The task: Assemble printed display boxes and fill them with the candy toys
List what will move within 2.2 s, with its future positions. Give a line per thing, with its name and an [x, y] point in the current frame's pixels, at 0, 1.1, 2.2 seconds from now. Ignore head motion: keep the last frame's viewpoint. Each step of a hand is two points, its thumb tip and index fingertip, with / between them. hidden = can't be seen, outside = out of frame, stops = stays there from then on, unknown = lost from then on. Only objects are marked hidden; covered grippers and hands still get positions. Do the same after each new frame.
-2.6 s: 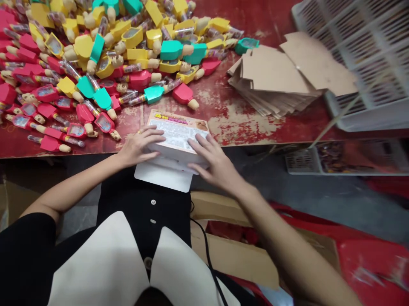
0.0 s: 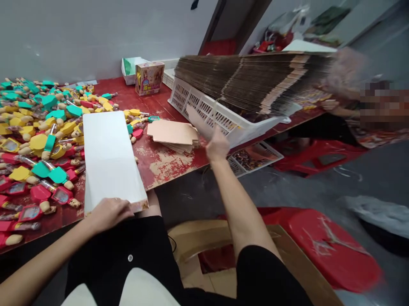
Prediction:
printed display box: [112, 166] [87, 149] [87, 149]
brown cardboard insert: [173, 132] [149, 158] [137, 202]
left hand: [131, 213]/[126, 210] [96, 190]/[95, 180] [109, 198]/[110, 171]
right hand: [210, 140]/[213, 128] [162, 188]/[173, 173] [120, 220]/[124, 190]

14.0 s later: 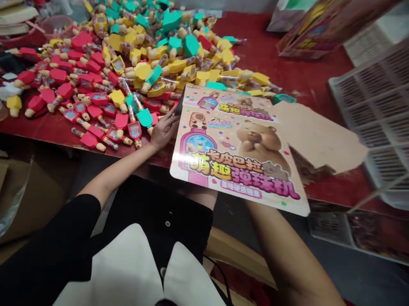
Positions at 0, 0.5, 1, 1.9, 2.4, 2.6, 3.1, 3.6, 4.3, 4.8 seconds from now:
printed display box: [233, 140] [232, 120] [231, 100] [244, 76] [282, 84] [282, 84] [224, 110] [237, 101] [228, 107] [227, 95]
teal candy toy: [145, 118] [145, 118] [145, 118] [145, 118] [141, 121] [147, 110] [247, 148] [227, 146] [192, 139] [205, 111]

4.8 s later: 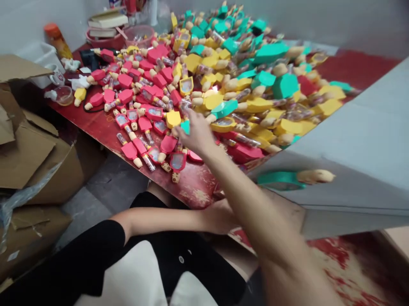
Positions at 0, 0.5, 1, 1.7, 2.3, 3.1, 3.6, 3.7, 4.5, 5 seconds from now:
printed display box: [360, 176] [369, 158] [354, 158] [319, 181] [377, 180] [396, 159] [343, 159] [376, 169] [336, 156] [363, 192]
yellow candy toy: [173, 119] [346, 221] [267, 173] [263, 172] [278, 174] [308, 166] stops
yellow candy toy: [186, 86] [186, 86] [186, 86] [186, 86] [186, 86] [186, 86] [201, 68] [222, 103] [310, 193] [290, 205]
right hand: [179, 130]/[185, 114] [334, 231]/[349, 207] [272, 180]/[272, 179] [258, 178]/[263, 175] [286, 177]/[281, 155] [304, 189]/[359, 174] [293, 209]/[325, 190] [286, 201]/[329, 178] [301, 202]/[329, 200] [281, 211]/[308, 206]

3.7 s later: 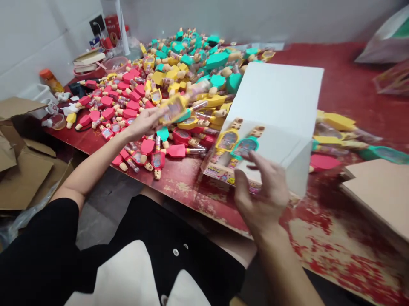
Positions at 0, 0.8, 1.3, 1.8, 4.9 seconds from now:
printed display box: [268, 136] [268, 134] [300, 159] [289, 163] [275, 155]
yellow candy toy: [174, 109] [253, 166] [246, 181] [226, 178] [217, 174]
left hand: [171, 108]/[169, 118] [209, 189]/[227, 183] [206, 200]/[216, 200] [207, 202]/[217, 202] [161, 131]/[162, 125]
right hand: [230, 174]/[245, 149] [247, 174]/[269, 169] [239, 186]/[259, 178] [225, 185]/[232, 176] unknown

